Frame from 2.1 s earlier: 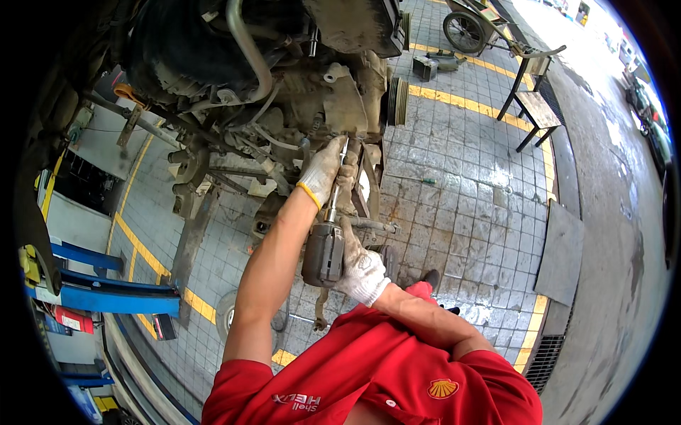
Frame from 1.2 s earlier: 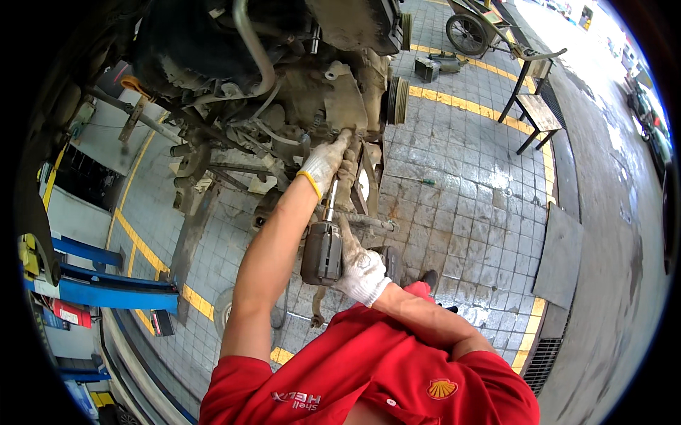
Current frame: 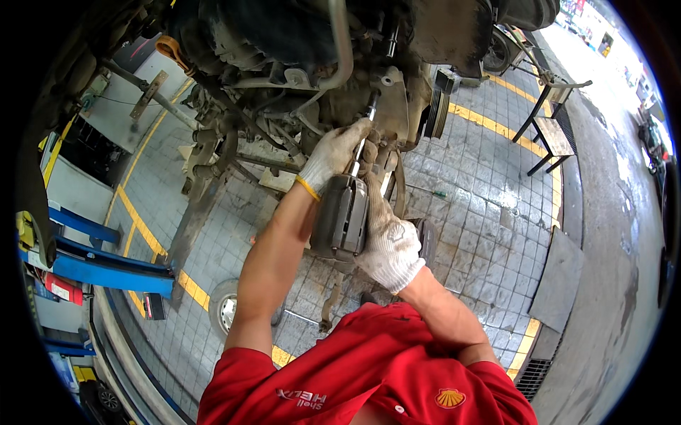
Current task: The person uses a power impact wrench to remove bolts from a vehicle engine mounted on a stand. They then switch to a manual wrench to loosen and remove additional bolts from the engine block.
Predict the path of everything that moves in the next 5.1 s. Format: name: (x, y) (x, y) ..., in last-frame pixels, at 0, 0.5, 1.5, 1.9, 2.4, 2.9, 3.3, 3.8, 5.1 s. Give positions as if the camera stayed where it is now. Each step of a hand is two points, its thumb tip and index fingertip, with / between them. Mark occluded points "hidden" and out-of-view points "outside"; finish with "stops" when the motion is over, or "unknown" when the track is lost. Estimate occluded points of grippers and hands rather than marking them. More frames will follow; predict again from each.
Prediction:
black cordless impact wrench with socket extension: (340, 216) (338, 215) (334, 213) (333, 219) (334, 218) (333, 221) (338, 211) (322, 201) (327, 205)
left hand: (363, 117)/(375, 137) (372, 122)/(373, 143) (362, 114)/(376, 133) (360, 109)/(378, 133) (373, 87)/(377, 99) (370, 89)/(376, 99) (369, 86)/(388, 105) (356, 83)/(369, 104) (369, 72)/(379, 79)
right hand: (343, 245)/(373, 170) (334, 245)/(368, 169) (334, 248)/(368, 167) (336, 251)/(363, 184) (326, 252)/(369, 176) (333, 249)/(366, 178) (336, 236)/(374, 166) (311, 244)/(361, 159) (312, 242)/(355, 162)

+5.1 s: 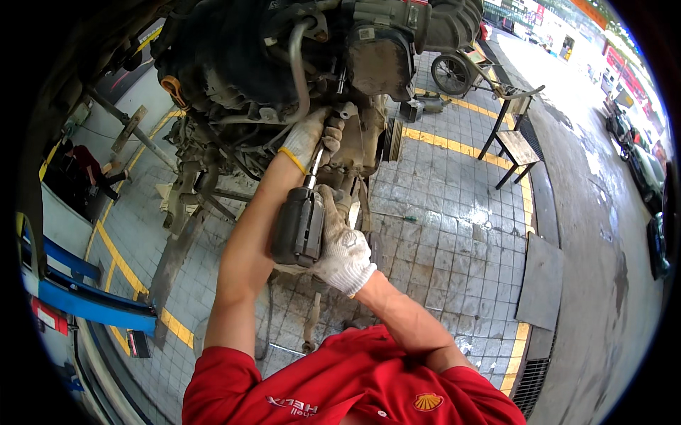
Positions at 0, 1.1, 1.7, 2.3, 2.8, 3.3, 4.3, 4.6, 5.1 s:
black cordless impact wrench with socket extension: (298, 226) (308, 231) (293, 237) (297, 239) (303, 240) (321, 243) (363, 238) (426, 251) (532, 270)
dirty cast metal engine bracket: (349, 136) (349, 136) (349, 136) (349, 136) (349, 136) (349, 142) (345, 140) (358, 157) (410, 255)
left hand: (330, 108)/(338, 114) (335, 106)/(345, 117) (326, 108)/(334, 120) (327, 108)/(332, 117) (329, 108)/(338, 115) (327, 110)/(341, 121) (339, 145)/(317, 141) (354, 157)/(341, 149) (419, 257)/(405, 244)
right hand: (287, 257)/(319, 186) (309, 254)/(340, 184) (304, 269)/(327, 194) (304, 265)/(330, 195) (312, 264)/(337, 185) (326, 269)/(342, 195) (350, 265)/(372, 187) (429, 251)/(414, 216) (516, 306)/(509, 275)

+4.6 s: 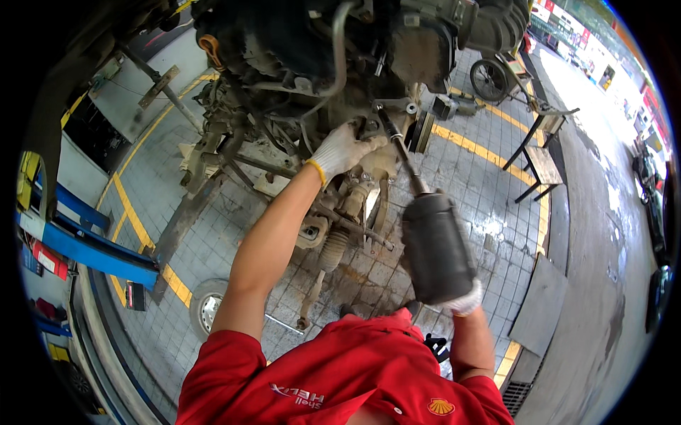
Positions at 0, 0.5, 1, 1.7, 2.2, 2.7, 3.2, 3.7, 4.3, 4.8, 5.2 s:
black cordless impact wrench with socket extension: (436, 246) (534, 287) (559, 308) (555, 303) (563, 239) (556, 215) (555, 185) (554, 180) (546, 202) (513, 230) (494, 234)
dirty cast metal engine bracket: (383, 143) (420, 250) (467, 295) (501, 266) (496, 229) (497, 196) (493, 186) (501, 186) (437, 210) (365, 218) (344, 224)
left hand: (378, 142)/(367, 134) (426, 253)/(415, 238) (468, 295)/(460, 284) (508, 261)/(493, 234) (503, 227)/(490, 215) (504, 190)/(483, 172) (494, 179)/(477, 167) (496, 175)/(474, 172) (432, 209)/(420, 213) (358, 219)/(362, 218) (336, 225)/(338, 224)
right hand: (440, 247)/(429, 210) (513, 319)/(511, 287) (546, 331)/(542, 309) (542, 319)/(544, 298) (557, 257)/(555, 243) (548, 227)/(546, 215) (553, 200)/(548, 193) (549, 197)/(545, 185) (544, 213)/(540, 207) (514, 236)/(506, 228) (494, 240)/(486, 233)

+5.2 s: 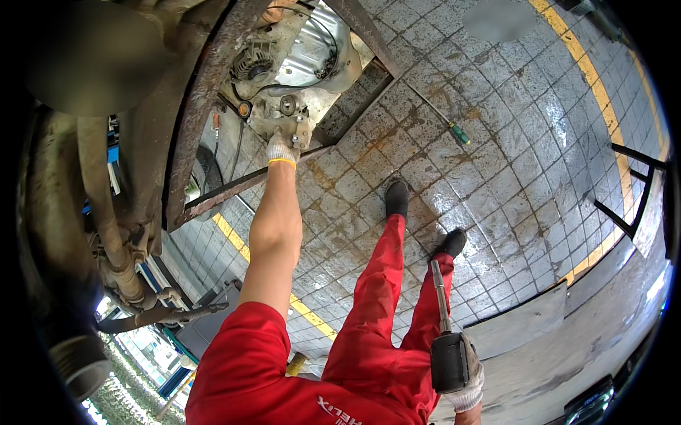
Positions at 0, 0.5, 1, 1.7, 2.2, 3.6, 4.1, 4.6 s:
black cordless impact wrench with socket extension: (448, 361) (459, 366) (461, 423) outside outside outside outside outside
left hand: (271, 130)/(281, 123) (304, 128)/(299, 132) (450, 332)/(435, 328) outside/(409, 421) outside (318, 407)/(320, 398) (314, 418)/(316, 408) (320, 412)/(321, 401)
right hand: (436, 368)/(444, 345) (444, 369)/(452, 349) outside/(461, 412) outside outside unknown

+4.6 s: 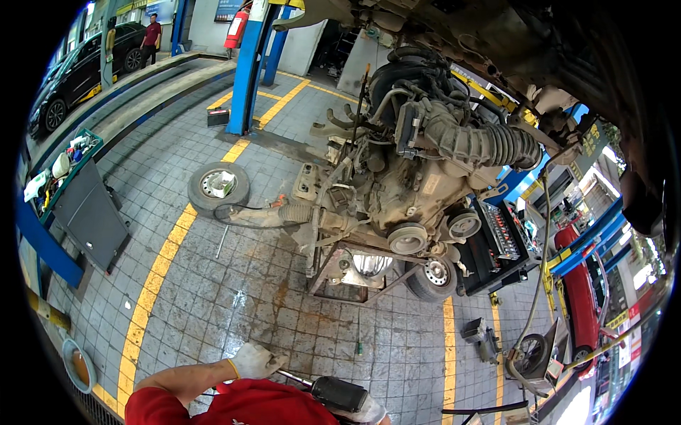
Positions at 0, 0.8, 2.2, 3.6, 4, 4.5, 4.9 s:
black cordless impact wrench with socket extension: (339, 394) (346, 398) (370, 415) (393, 422) (307, 389) (195, 330) (172, 265)
left hand: (284, 362)/(264, 364) (294, 368)/(279, 368) (338, 380)/(330, 378) (345, 387)/(339, 389) (252, 374)/(248, 370) (188, 345)/(186, 324) (165, 273)/(165, 261)

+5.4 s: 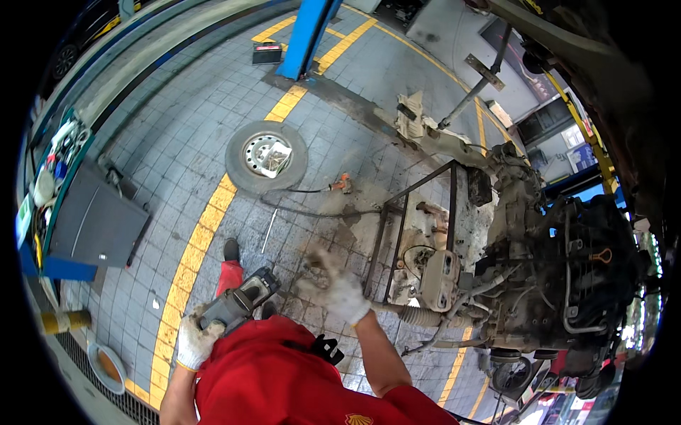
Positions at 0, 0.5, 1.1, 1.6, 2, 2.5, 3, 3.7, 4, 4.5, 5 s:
black cordless impact wrench with socket extension: (229, 308) (213, 199) (248, 157) (316, 141) (346, 131) (358, 131) (353, 145) (339, 152) (330, 153) (325, 159) (333, 153)
left hand: (221, 326)/(213, 307) (197, 208)/(198, 195) (228, 154)/(229, 152) (304, 134)/(297, 134) (336, 127)/(328, 126) (356, 124)/(343, 124) (352, 142)/(343, 145) (336, 147)/(327, 155) (328, 153)/(318, 156) (320, 163)/(311, 154) (324, 156)/(318, 155)
right hand: (300, 282)/(313, 241) (339, 201)/(367, 188) (367, 226)/(389, 235) (435, 206)/(447, 217) (456, 206)/(466, 218) (454, 207)/(462, 213) (447, 231)/(457, 236) (458, 240)/(468, 249) (457, 240)/(469, 249) (456, 235)/(461, 244) (455, 223)/(459, 228)

